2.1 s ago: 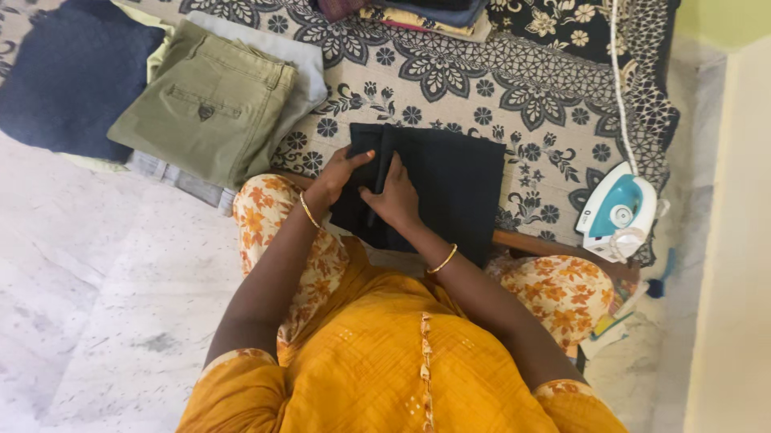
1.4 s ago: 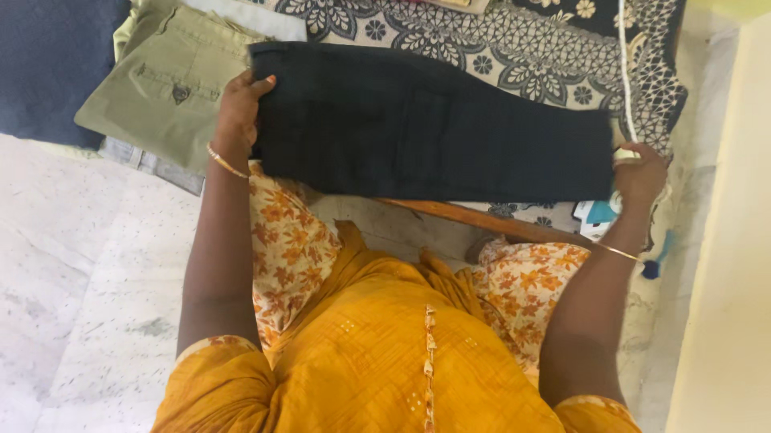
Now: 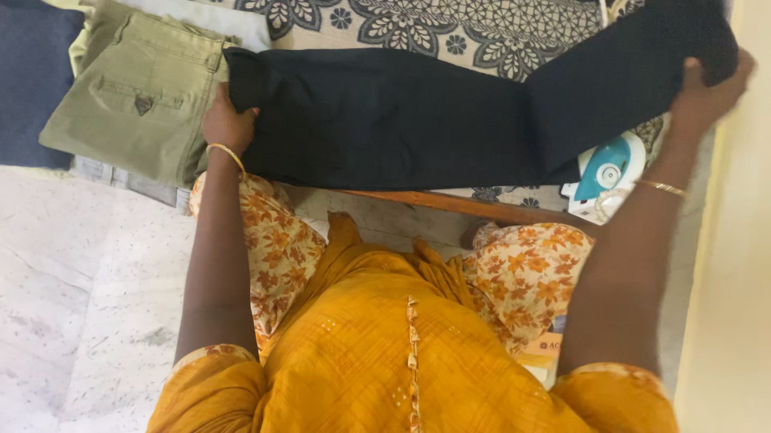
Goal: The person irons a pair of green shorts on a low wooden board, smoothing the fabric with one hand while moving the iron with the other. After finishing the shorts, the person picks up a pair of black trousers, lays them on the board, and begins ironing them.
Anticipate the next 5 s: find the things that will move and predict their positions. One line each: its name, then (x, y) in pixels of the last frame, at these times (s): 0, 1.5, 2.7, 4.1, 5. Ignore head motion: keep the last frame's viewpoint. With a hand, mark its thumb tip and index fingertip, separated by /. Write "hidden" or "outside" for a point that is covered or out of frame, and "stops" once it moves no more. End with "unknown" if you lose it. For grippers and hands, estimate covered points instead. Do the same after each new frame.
black trousers: (446, 126) (464, 128) (422, 115) (402, 90) (418, 108)
white and teal iron: (607, 176) outside (228, 168) (262, 143) (259, 122)
left hand: (257, 112)/(231, 89) (253, 111)/(230, 90) (250, 123)/(237, 99) stops
right hand: (684, 67)/(749, 48) (722, 175)/(737, 180) (325, 147)/(324, 118) (398, 136)/(389, 107) (366, 109)/(356, 77)

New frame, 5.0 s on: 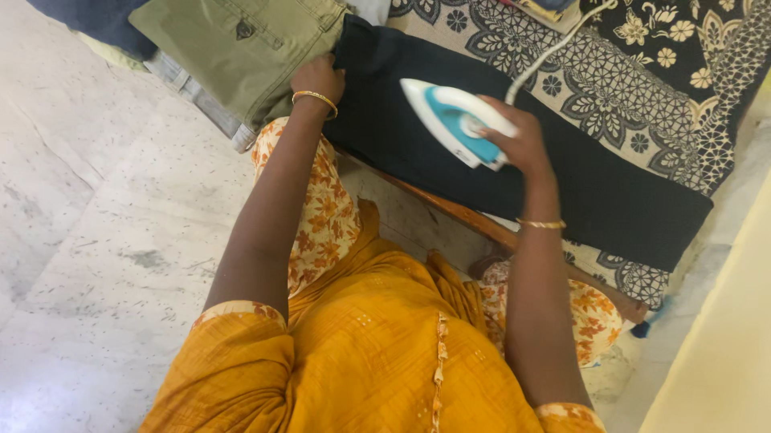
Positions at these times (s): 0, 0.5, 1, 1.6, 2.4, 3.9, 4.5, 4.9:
white and teal iron: (458, 124) (508, 132) (520, 123) (435, 91) (557, 157) (429, 132) (455, 131) (439, 86)
right hand: (480, 134)/(483, 100) (524, 145)/(536, 113) (538, 136)/(549, 106) (451, 100)/(461, 68) (570, 156)/(592, 144) (437, 132)/(454, 102) (473, 135)/(477, 102) (459, 96)/(455, 56)

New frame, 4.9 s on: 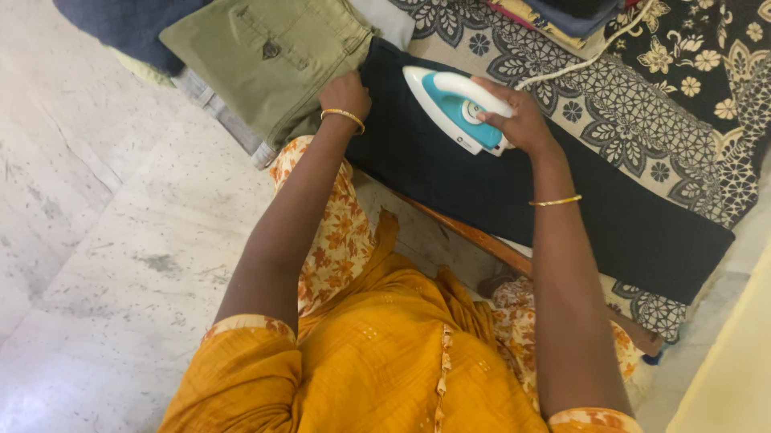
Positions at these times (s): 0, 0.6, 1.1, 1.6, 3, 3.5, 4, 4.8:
white and teal iron: (458, 109) (418, 128) (511, 195) (496, 171) (638, 250) (498, 142) (569, 182) (576, 194)
left hand: (367, 89)/(355, 83) (370, 77)/(364, 58) (376, 79)/(366, 51) (384, 95)/(378, 39) (401, 145)/(411, 79) (400, 142)/(409, 84) stops
right hand: (478, 121)/(476, 82) (439, 140)/(430, 107) (541, 210)/(532, 175) (513, 187)/(520, 152) (656, 251)/(691, 251) (503, 145)/(534, 126) (577, 188)/(612, 173) (583, 198)/(619, 188)

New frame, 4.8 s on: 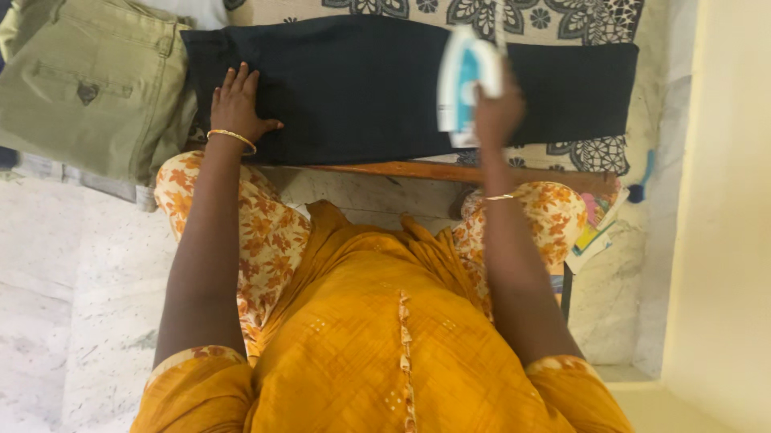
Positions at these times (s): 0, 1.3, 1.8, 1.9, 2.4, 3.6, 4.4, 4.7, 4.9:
white and teal iron: (467, 87) (548, 105) (340, 75) (325, 82) (504, 89) (418, 101) (547, 97) (412, 87) (315, 96)
right hand: (476, 86)/(503, 58) (564, 94)/(596, 82) (348, 73)/(363, 39) (330, 80)/(339, 44) (515, 89)/(536, 61) (425, 103)/(442, 73) (562, 92)/(590, 78) (418, 86)/(441, 60) (316, 91)/(333, 61)

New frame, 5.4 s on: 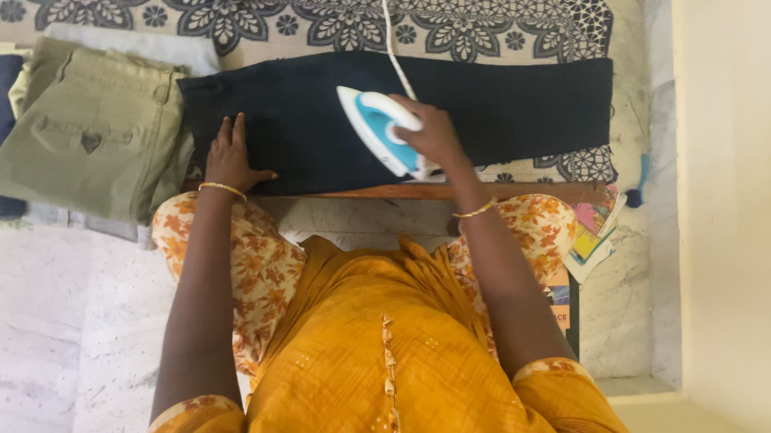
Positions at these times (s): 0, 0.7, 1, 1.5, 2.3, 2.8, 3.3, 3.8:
white and teal iron: (384, 131) (515, 104) (392, 128) (504, 109) (393, 97) (343, 98) (348, 128) (432, 82)
left hand: (275, 178)/(236, 113) (275, 176)/(242, 120) (275, 175)/(243, 121) (278, 173)/(246, 120) (275, 181)/(246, 124) (271, 179)/(249, 129) (323, 206)/(330, 172) (331, 196)/(336, 167)
right hand: (393, 133)/(393, 97) (522, 96)/(539, 74) (398, 126)/(406, 96) (513, 109)/(520, 85) (399, 87)/(409, 81) (344, 85)/(355, 74) (354, 120)/(364, 109) (439, 68)/(455, 62)

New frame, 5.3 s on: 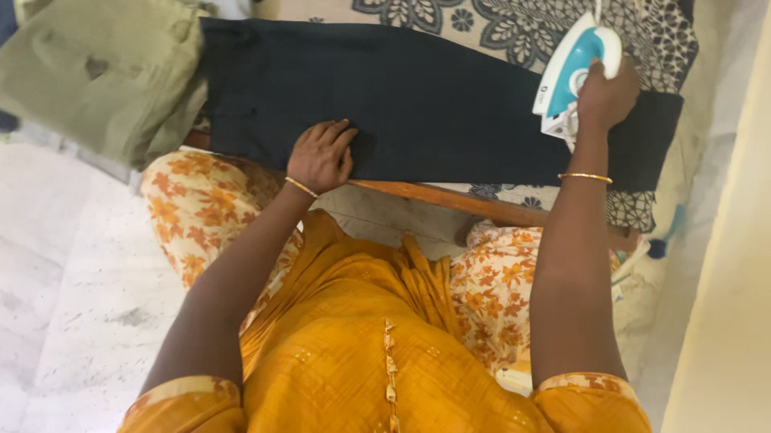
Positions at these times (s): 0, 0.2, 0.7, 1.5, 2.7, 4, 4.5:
white and teal iron: (576, 76) (572, 80) (530, 141) (511, 130) (489, 113) (494, 94) (623, 110)
left hand: (347, 150)/(352, 129) (349, 148)/(352, 130) (362, 152)/(359, 124) (381, 160)/(377, 123) (392, 180)/(397, 142) (363, 132)/(357, 110) (355, 133)/(357, 116)
right hand: (596, 60)/(619, 60) (590, 70)/(618, 67) (541, 135)/(554, 136) (523, 132)/(533, 123) (500, 118)/(512, 105) (505, 101)/(520, 84) (633, 116)/(662, 107)

